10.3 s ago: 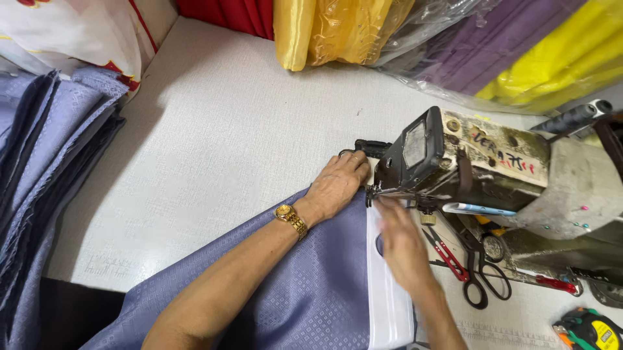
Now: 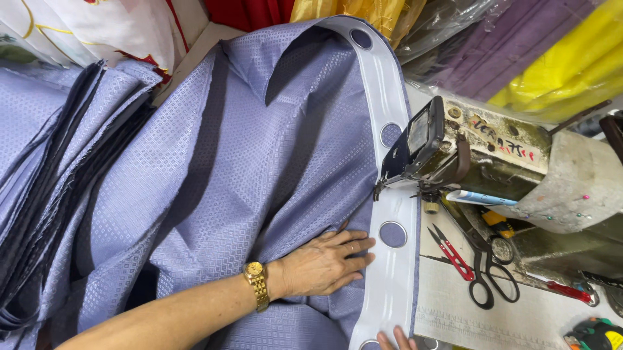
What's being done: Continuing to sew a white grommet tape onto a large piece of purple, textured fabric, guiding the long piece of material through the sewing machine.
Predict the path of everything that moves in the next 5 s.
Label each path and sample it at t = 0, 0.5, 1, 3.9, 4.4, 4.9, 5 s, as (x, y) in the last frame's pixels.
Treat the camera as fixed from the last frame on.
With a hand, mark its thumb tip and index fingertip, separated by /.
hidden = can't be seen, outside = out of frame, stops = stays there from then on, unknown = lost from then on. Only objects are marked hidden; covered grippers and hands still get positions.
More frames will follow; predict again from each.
purple curtain fabric with white grommet tape: (268, 185) (268, 180) (268, 174) (245, 184) (247, 183) (240, 187) (240, 189)
left hand: (360, 279)/(371, 258) (367, 247)/(374, 235) (369, 224)/(381, 210) (368, 349)/(379, 297) (372, 315)/(378, 270) (374, 280)/(379, 244) (374, 272)/(380, 238)

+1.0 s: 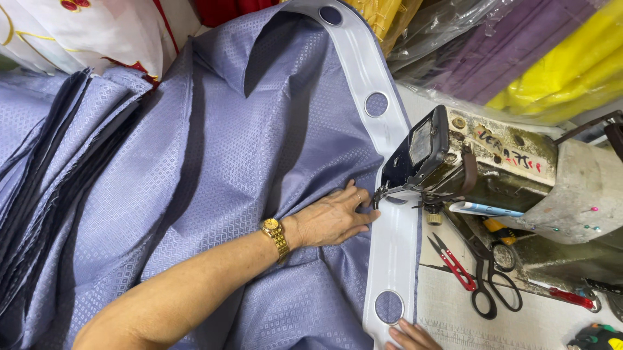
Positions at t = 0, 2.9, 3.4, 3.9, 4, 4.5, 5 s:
purple curtain fabric with white grommet tape: (263, 180) (238, 191) (240, 189) (234, 194) (234, 194) (242, 192) (242, 201)
left hand: (367, 230)/(378, 215) outside/(378, 305) (371, 324)/(376, 277) (372, 288)/(377, 250) (372, 279)/(378, 244) (372, 244)/(380, 220) (368, 238)/(379, 221)

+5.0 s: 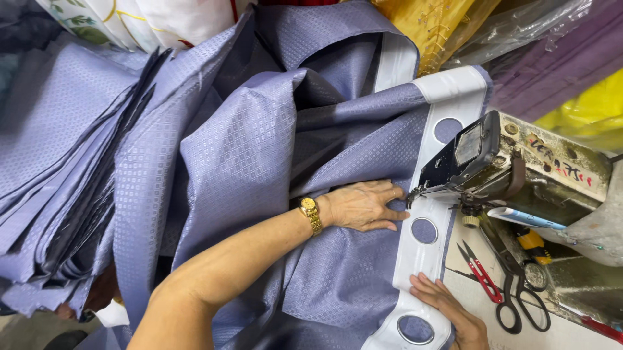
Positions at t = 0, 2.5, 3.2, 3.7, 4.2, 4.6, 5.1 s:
purple curtain fabric with white grommet tape: (282, 180) (278, 192) (275, 181) (271, 170) (264, 187) (263, 241) (264, 236)
left hand: (396, 230)/(408, 216) (381, 289)/(398, 274) (389, 266)/(398, 254) (392, 236)/(400, 228) (386, 229)/(398, 225) outside outside

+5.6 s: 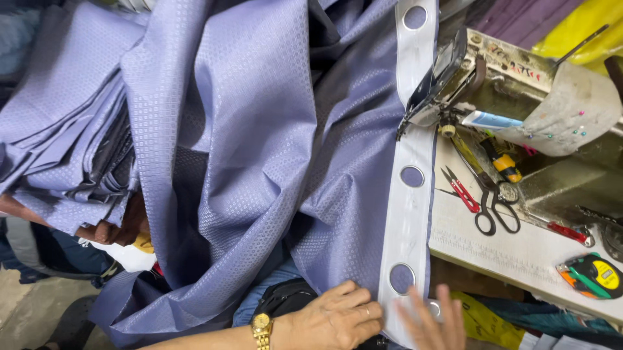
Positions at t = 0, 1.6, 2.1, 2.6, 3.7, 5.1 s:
purple curtain fabric with white grommet tape: (273, 156) (273, 109) (272, 107) (269, 111) (265, 119) (272, 104)
left hand: (381, 326)/(372, 324) (364, 204)/(386, 196) (367, 189)/(389, 181) (374, 169)/(396, 162) (406, 204)/(425, 185) (374, 210)/(388, 200)

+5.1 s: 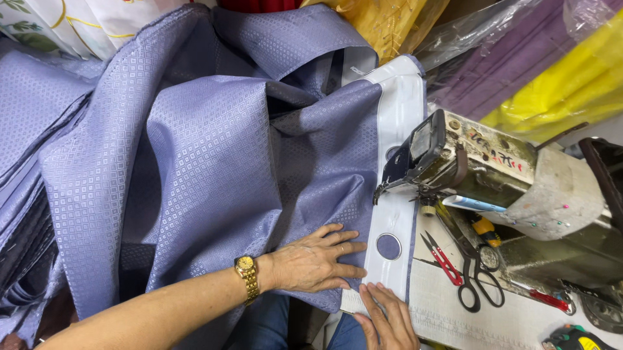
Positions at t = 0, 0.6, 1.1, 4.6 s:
purple curtain fabric with white grommet tape: (234, 170) (230, 159) (236, 156) (223, 143)
left hand: (348, 289)/(363, 274) (350, 255)/(365, 244) (354, 233)/(369, 225) (372, 163)/(385, 150)
right hand: (356, 311)/(361, 287) (358, 282)/(362, 257) (360, 260)/(366, 234) (405, 338)/(396, 327)

